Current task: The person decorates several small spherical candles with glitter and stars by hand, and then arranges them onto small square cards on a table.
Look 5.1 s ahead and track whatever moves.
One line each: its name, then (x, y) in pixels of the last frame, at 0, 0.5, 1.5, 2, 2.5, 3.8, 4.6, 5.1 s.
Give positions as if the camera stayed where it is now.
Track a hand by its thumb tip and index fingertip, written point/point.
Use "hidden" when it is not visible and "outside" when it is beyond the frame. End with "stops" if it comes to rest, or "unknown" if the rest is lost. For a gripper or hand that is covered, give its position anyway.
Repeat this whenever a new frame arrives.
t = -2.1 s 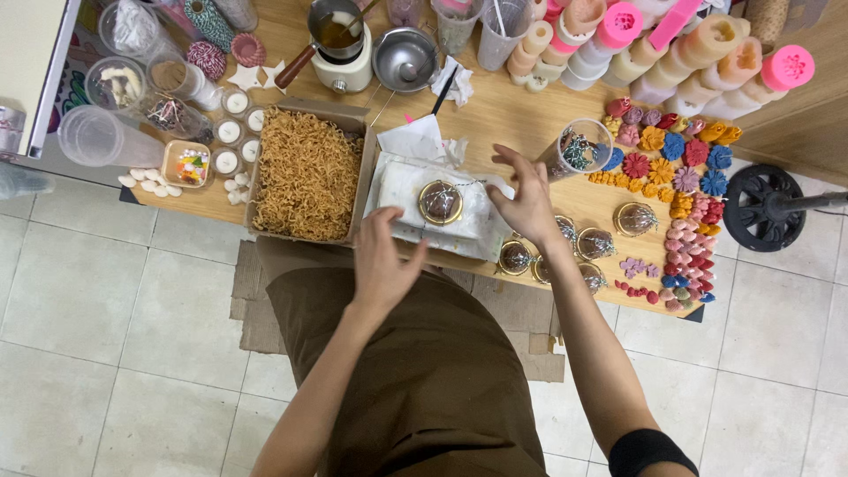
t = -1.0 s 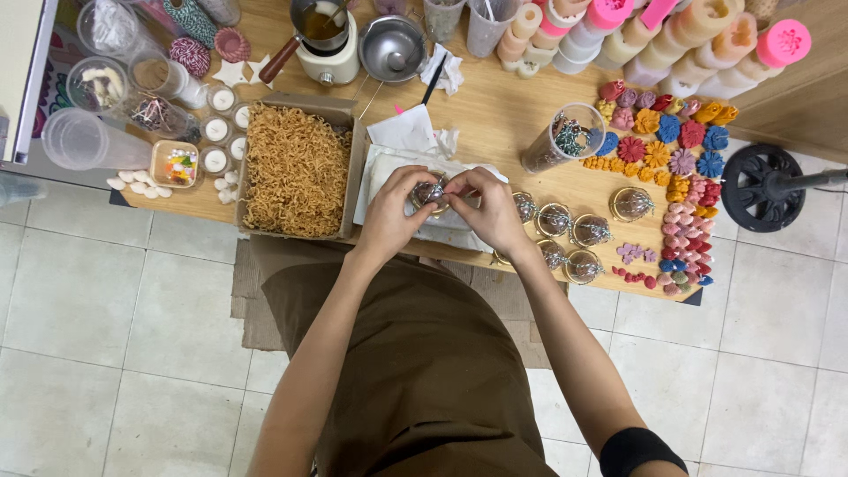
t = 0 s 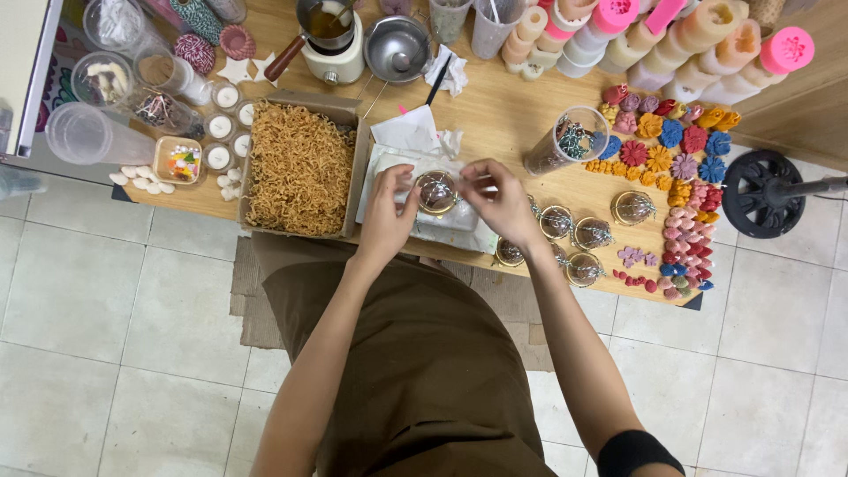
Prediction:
left hand: (423, 190)/(413, 166) (417, 190)/(414, 180) (416, 187)/(411, 188) (418, 187)/(412, 194) (425, 179)/(433, 177) (445, 194)/(444, 180) (441, 190)/(444, 183) (437, 184)/(438, 179)
right hand: (458, 189)/(464, 175) (459, 207)/(465, 190) (464, 169)/(469, 180) (467, 179)/(469, 189) (460, 188)/(455, 193) (452, 186)/(444, 174) (455, 183)/(443, 167) (452, 181)/(451, 180)

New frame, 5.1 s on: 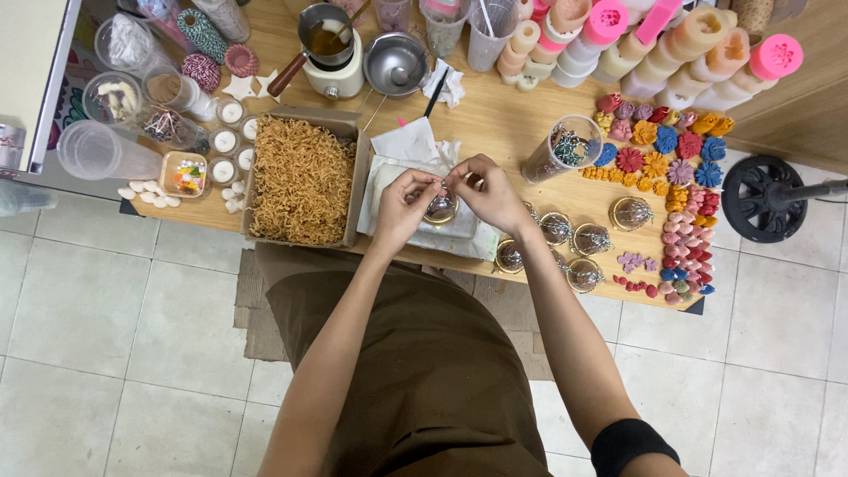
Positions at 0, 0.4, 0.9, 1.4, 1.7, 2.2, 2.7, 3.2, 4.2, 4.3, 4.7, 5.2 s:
left hand: (437, 186)/(438, 182) (442, 189)/(439, 186) (439, 192)/(436, 188) (439, 198)/(435, 194) (437, 199)/(431, 191) (434, 197)/(430, 193) (435, 200)/(431, 197) (432, 202)/(431, 197) (423, 207)/(419, 194) (417, 209)/(412, 186) (409, 208)/(399, 184) (422, 205)/(412, 179)
right hand: (452, 183)/(452, 182) (451, 184)/(452, 183) (447, 196)/(453, 194) (445, 203)/(451, 198) (446, 204)/(446, 170) (449, 195)/(435, 180) (441, 189)/(432, 183) (447, 180)/(445, 181) (450, 178)/(445, 178) (458, 177)/(451, 170) (452, 185)/(448, 180) (451, 181)/(448, 181)

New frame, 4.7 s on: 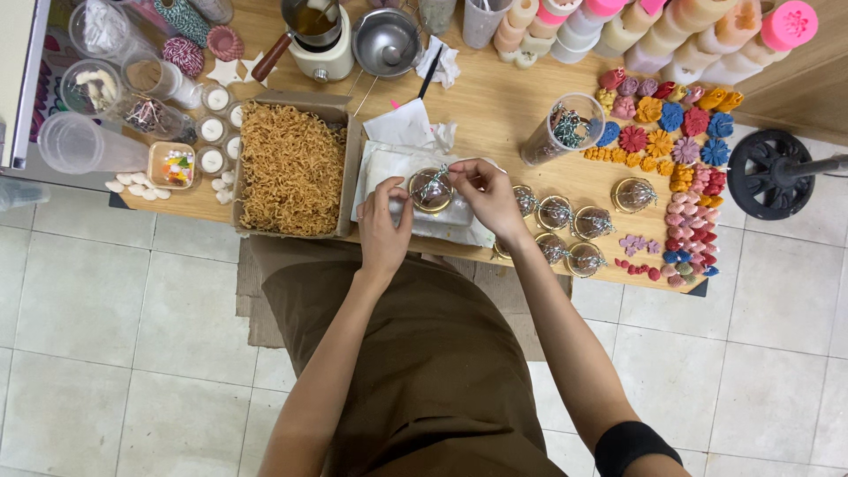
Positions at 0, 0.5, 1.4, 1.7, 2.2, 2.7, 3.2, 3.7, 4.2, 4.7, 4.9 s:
glass dome candle with gold base and twine: (431, 189) (431, 192) (439, 192) (440, 198) (441, 198) (441, 198) (426, 188) (431, 187) (449, 199) (452, 213) (452, 211)
left hand: (410, 203)/(399, 179) (423, 202)/(411, 176) (402, 202)/(399, 175) (438, 220)/(442, 186) (439, 227)/(432, 181) (437, 235)/(431, 180) (426, 230)/(380, 171) (424, 240)/(381, 191) (464, 236)/(415, 177) (456, 234)/(426, 179) (472, 238)/(424, 177)
right hand: (454, 178)/(450, 172) (453, 174)/(450, 174) (451, 148)/(454, 142) (455, 164)/(449, 165) (464, 183)/(463, 161) (435, 226)/(461, 159) (413, 215)/(447, 147) (427, 215)/(445, 139) (439, 225)/(483, 148) (440, 227)/(489, 166) (441, 250)/(492, 176)

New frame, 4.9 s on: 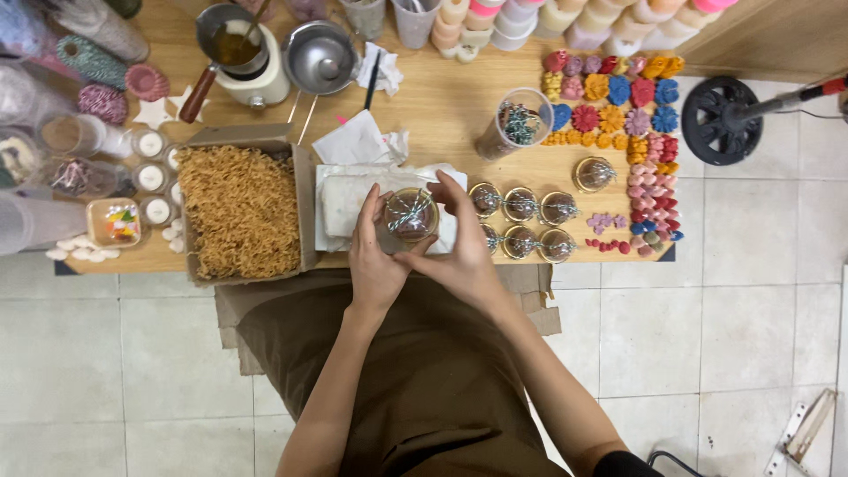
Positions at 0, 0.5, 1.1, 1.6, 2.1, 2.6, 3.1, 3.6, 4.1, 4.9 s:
left hand: (434, 241)/(374, 186) (439, 254)/(400, 190) (411, 242)/(386, 185) (395, 225)/(380, 188) (396, 217)/(389, 194) (398, 206)/(393, 197) (394, 203)/(390, 197) (392, 203)/(386, 196) (410, 224)/(385, 174) (408, 235)/(389, 171)
right hand: (402, 258)/(441, 177) (441, 252)/(453, 197) (426, 237)/(419, 184) (416, 227)/(403, 176) (407, 226)/(400, 177) (421, 209)/(420, 186) (421, 201)/(420, 192) (420, 202)/(419, 193) (417, 221)/(415, 177) (420, 230)/(409, 180)

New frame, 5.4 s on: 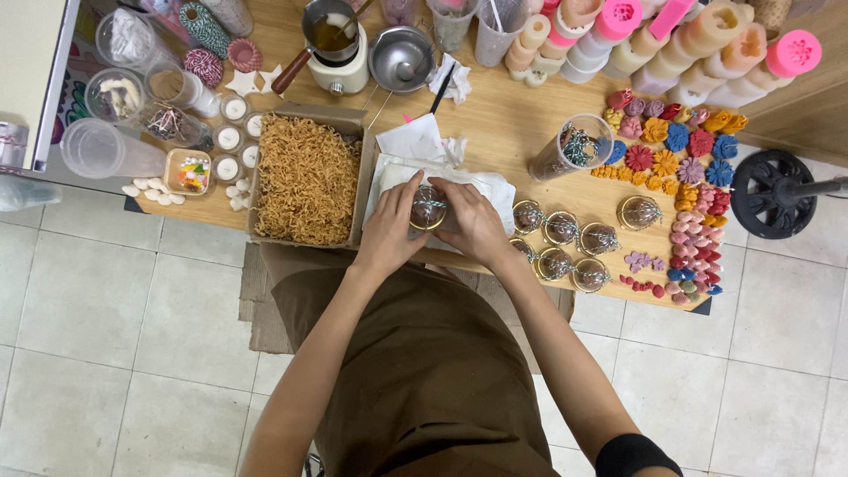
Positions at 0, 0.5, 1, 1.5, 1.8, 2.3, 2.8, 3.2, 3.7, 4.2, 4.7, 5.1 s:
glass dome candle with gold base and twine: (427, 207) (428, 206) (398, 206) (405, 200) (411, 202) (413, 207) (409, 202) (402, 193) (402, 193) hidden hidden hidden
glass dome candle with gold base and twine: (640, 212) (640, 212) (640, 212) (618, 196) (628, 195) (602, 227) (459, 209) (444, 202) (444, 202) (444, 201) (447, 204) (450, 205)
left hand: (427, 237)/(419, 171) (425, 236)/(416, 168) (406, 237)/(382, 172) (415, 227)/(385, 170) (424, 226)/(391, 169) (425, 233)/(391, 175) (420, 237)/(395, 188) (426, 236)/(419, 195) (438, 228)/(435, 192) (443, 227)/(436, 191) (443, 232)/(438, 189) (448, 233)/(437, 192)
right hand: (439, 233)/(435, 180) (440, 233)/(435, 178) (607, 203)/(640, 163) (601, 212)/(651, 177) (603, 207)/(656, 179) (577, 246)/(638, 199) (446, 223)/(488, 170) (460, 234)/(469, 183) (466, 220)/(458, 186) (461, 221)/(452, 184) (466, 229)/(461, 179) (465, 232)/(462, 184)

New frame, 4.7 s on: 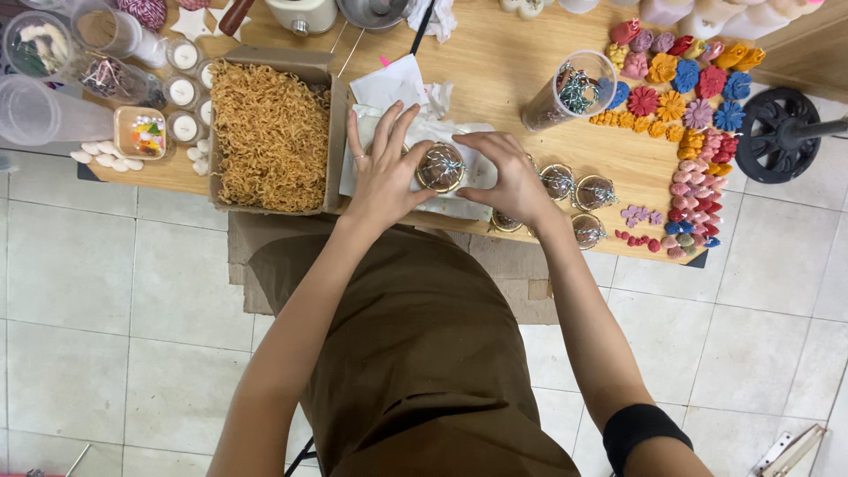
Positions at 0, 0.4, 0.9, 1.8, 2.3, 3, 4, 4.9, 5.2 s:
right hand: (461, 195)/(456, 138) (460, 198)/(457, 143) (452, 202)/(455, 146) (457, 194)/(454, 149) (466, 191)/(457, 149) (465, 182)/(460, 157) (467, 183)/(460, 153) (464, 140)/(454, 138) (475, 146)/(464, 141)

